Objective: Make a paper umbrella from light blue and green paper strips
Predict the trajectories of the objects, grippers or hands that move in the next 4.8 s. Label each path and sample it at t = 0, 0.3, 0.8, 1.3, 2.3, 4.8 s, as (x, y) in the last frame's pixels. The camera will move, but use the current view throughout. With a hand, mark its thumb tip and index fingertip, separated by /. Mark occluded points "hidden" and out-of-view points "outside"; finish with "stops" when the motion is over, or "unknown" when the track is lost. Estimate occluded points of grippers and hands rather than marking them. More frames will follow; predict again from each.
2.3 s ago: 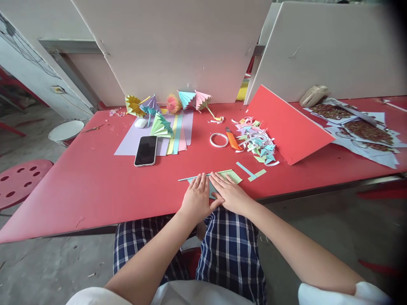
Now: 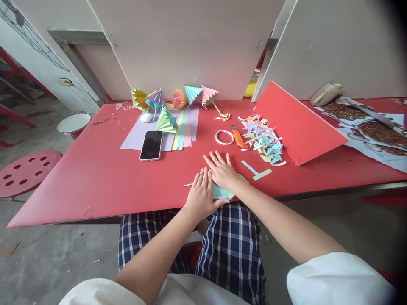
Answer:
light blue and green paper sheet: (218, 191) (218, 194) (219, 197) (219, 197) (218, 198) (200, 158)
left hand: (230, 202)/(211, 173) (231, 210)/(213, 178) (234, 226)/(215, 188) (237, 242)/(218, 200) (211, 199)/(213, 203) (203, 160)/(200, 162)

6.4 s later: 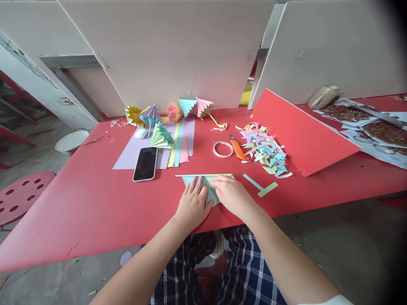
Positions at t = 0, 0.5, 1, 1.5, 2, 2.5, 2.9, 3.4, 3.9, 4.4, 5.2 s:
light blue and green paper sheet: (209, 186) (208, 189) (214, 203) (216, 196) (216, 197) (215, 198) (214, 196) (214, 196) (214, 196) (217, 194) (218, 194)
left hand: (212, 200)/(208, 187) (214, 208)/(210, 191) (217, 237)/(216, 213) (219, 193)/(214, 191) (221, 192)/(221, 174) (213, 181)/(223, 175) (214, 184)/(222, 175) (211, 181)/(223, 175) (212, 179)/(223, 175) (226, 195)/(221, 177) (226, 195)/(221, 177)
right hand: (219, 187)/(210, 185) (205, 179)/(203, 166) (202, 172)/(201, 159) (204, 156)/(204, 143) unknown

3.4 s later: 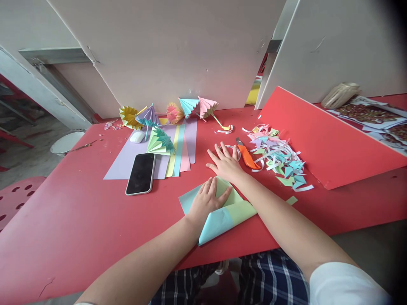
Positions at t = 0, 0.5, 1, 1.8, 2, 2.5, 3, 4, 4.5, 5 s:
left hand: (216, 194)/(231, 187) (217, 192)/(230, 187) (235, 213)/(229, 190) (235, 214)/(228, 190) (235, 214)/(228, 191) (235, 212)/(225, 186) (235, 206)/(222, 189) (233, 204)/(223, 187) stops

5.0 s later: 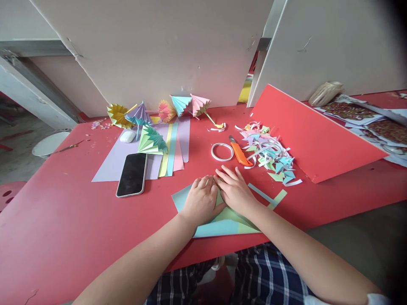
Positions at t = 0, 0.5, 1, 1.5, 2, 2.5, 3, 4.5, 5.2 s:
light blue and green paper sheet: (221, 211) (220, 215) (219, 215) (219, 214) (219, 214) (217, 215) (219, 219) (217, 222) (218, 231)
left hand: (227, 202)/(218, 183) (226, 205)/(218, 182) (225, 209)/(218, 185) (228, 213)/(217, 187) (225, 215)/(217, 190) (225, 217)/(215, 188) (227, 223)/(216, 195) (223, 223)/(217, 193) (227, 240)/(219, 204)
right hand: (222, 186)/(213, 177) (221, 191)/(214, 181) (223, 192)/(215, 183) (223, 194)/(214, 186) (222, 199)/(214, 185) (222, 203)/(214, 188) (222, 207)/(215, 196) (219, 210)/(215, 189) (222, 223)/(216, 198)

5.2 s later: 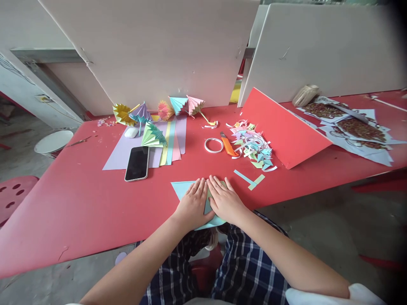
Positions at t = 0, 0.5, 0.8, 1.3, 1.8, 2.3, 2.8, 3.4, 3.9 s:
left hand: (214, 209)/(209, 184) (216, 209)/(208, 181) (217, 211)/(206, 179) (214, 210)/(206, 181) (213, 225)/(208, 192) (214, 232)/(209, 197) (217, 210)/(204, 183) (218, 223)/(206, 191) unknown
right hand: (211, 197)/(207, 180) (212, 200)/(207, 184) (213, 197)/(208, 182) (209, 196)/(206, 179) (211, 206)/(206, 188) (209, 208)/(206, 190) (208, 204)/(205, 185) (210, 211)/(205, 192) (212, 220)/(207, 199)

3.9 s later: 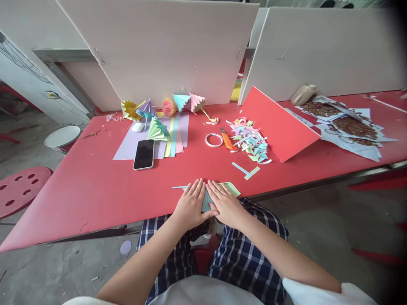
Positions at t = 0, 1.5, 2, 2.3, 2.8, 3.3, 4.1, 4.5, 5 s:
light blue and green paper sheet: (207, 196) (209, 196) (208, 195) (208, 196) (208, 198) (208, 196) (209, 180) stops
right hand: (211, 203)/(206, 185) (210, 201)/(207, 185) (209, 198)/(206, 182) (212, 202)/(206, 186) (213, 208)/(208, 191) (214, 194)/(207, 189) (214, 174)/(212, 176) (214, 175)/(210, 175) (209, 181)/(208, 167)

